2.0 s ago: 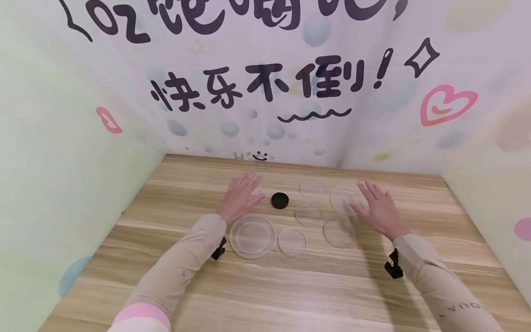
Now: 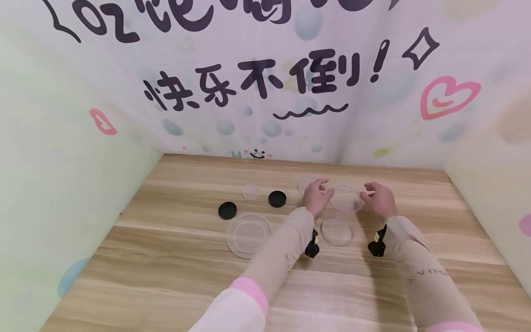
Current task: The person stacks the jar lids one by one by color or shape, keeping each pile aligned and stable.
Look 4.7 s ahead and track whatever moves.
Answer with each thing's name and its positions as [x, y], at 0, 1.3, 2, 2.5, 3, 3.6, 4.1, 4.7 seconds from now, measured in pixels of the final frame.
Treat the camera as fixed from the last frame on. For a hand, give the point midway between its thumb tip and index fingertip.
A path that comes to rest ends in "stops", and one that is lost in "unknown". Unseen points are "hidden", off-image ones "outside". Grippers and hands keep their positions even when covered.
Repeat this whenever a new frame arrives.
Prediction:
large clear round lid: [347, 198] [347, 200] [348, 201] [347, 200] [348, 201] [347, 195] [345, 185] [330, 179]
left hand: [330, 185] [333, 195] [334, 196] [334, 197] [336, 198] [333, 189] [327, 181] [312, 174]
right hand: [363, 189] [362, 195] [363, 200] [363, 198] [363, 198] [363, 190] [360, 182] [347, 177]

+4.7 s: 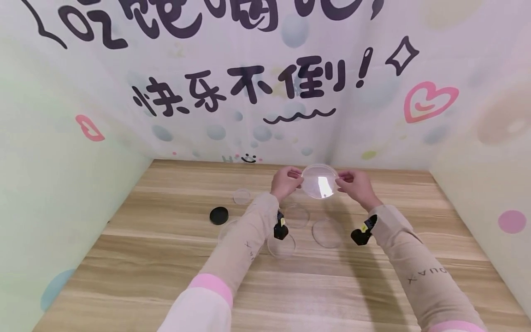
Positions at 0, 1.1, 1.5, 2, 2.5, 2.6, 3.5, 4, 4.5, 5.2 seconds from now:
large clear round lid: [319, 182] [284, 197] [265, 212] [252, 223] [242, 232] [242, 234] [239, 239] stops
left hand: [302, 177] [267, 189] [252, 200] [239, 209] [231, 219] [231, 220] [228, 226] [227, 226] [228, 226] [231, 223]
right hand: [336, 179] [299, 192] [281, 203] [266, 212] [257, 219] [256, 220] [253, 223] stops

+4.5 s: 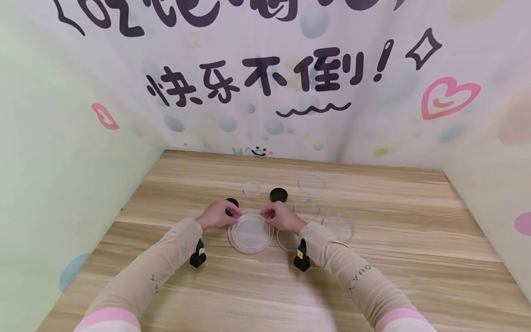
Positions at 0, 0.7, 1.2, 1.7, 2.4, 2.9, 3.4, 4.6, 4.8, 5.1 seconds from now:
left hand: [239, 219] [241, 216] [244, 209] [258, 198] [288, 184] [301, 176] [303, 175] [306, 183] stops
right hand: [263, 218] [263, 216] [267, 211] [285, 198] [311, 180] [319, 169] [323, 171] [326, 185] [329, 187] [331, 189]

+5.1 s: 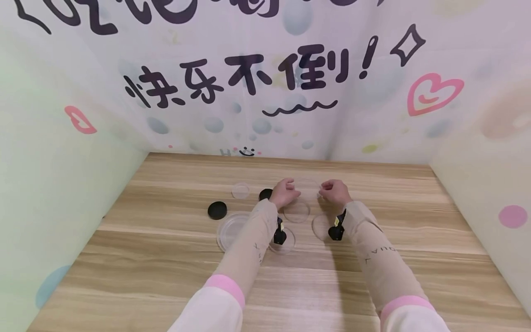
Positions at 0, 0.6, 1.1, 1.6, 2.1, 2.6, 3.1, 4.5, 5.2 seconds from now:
medium frosted clear lid: [306, 188] [307, 190] [307, 184] [305, 176] [298, 176] [290, 186] [282, 199] [257, 221] [247, 228]
left hand: [296, 185] [298, 189] [298, 180] [293, 175] [284, 176] [277, 181] [268, 193] [246, 208] [238, 214]
right hand: [320, 189] [319, 187] [320, 181] [318, 174] [312, 171] [303, 177] [293, 189] [267, 208] [256, 213]

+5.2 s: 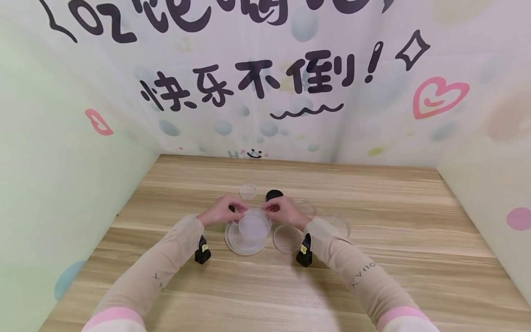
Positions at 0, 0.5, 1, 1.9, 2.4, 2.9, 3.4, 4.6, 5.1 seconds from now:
left hand: [246, 213] [239, 218] [237, 221] [238, 220] [242, 214] [254, 205] [282, 201] [327, 213] [329, 213]
right hand: [264, 212] [258, 217] [256, 220] [256, 220] [260, 213] [283, 204] [306, 201] [339, 209] [341, 216]

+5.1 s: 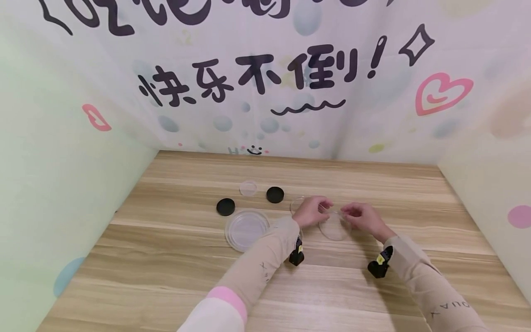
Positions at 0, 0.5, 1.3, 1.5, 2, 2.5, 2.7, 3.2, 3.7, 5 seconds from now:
medium clear round lid: [334, 226] [336, 226] [341, 227] [341, 228] [341, 225] [334, 220] [330, 218] [315, 215] [298, 211] [259, 220]
left hand: [330, 211] [329, 212] [330, 216] [331, 216] [331, 214] [325, 208] [320, 205] [305, 202] [287, 200] [248, 209]
right hand: [342, 214] [343, 215] [349, 216] [350, 217] [351, 215] [345, 210] [341, 208] [324, 205] [307, 201] [269, 208]

